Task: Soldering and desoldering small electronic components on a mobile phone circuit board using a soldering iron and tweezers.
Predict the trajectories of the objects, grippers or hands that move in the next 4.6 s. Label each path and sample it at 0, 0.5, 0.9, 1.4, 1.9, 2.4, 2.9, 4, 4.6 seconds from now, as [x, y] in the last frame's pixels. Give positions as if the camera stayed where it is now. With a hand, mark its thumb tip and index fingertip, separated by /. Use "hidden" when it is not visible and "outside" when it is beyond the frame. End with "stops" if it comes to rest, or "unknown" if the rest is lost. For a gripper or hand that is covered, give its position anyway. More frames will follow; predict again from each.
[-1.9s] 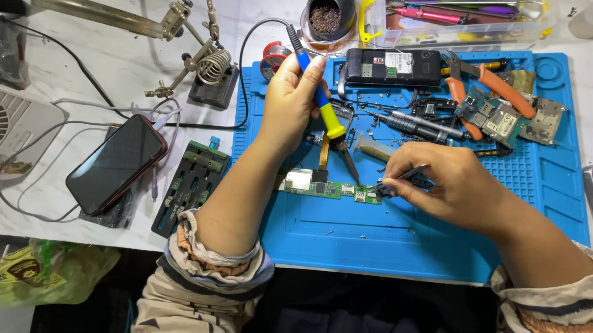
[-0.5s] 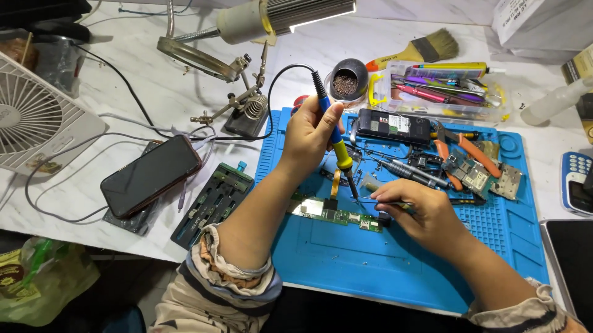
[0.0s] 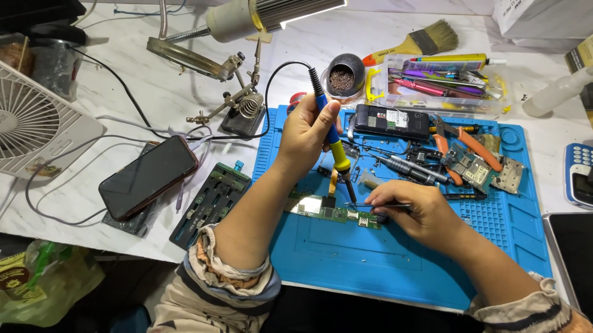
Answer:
blue and yellow soldering iron: [336, 146] [337, 145] [338, 149] [339, 150] [343, 153] [345, 155] [347, 153] [343, 151] [342, 149]
metal tweezers: [378, 205] [405, 191] [403, 202] [400, 208] [404, 218] [392, 221] [394, 219] stops
left hand: [334, 103]/[338, 111] [331, 102]/[335, 109] [338, 105]/[340, 116] [339, 108]/[341, 116] [344, 109]/[346, 118] [347, 112]/[349, 122] [348, 113]/[349, 123] [343, 112]/[343, 122] [342, 111]/[341, 122]
right hand: [373, 206]/[372, 209] [400, 200]/[394, 189] [399, 206]/[395, 202] [397, 221]/[397, 219] [397, 226]/[400, 220] [392, 226]/[392, 222] stops

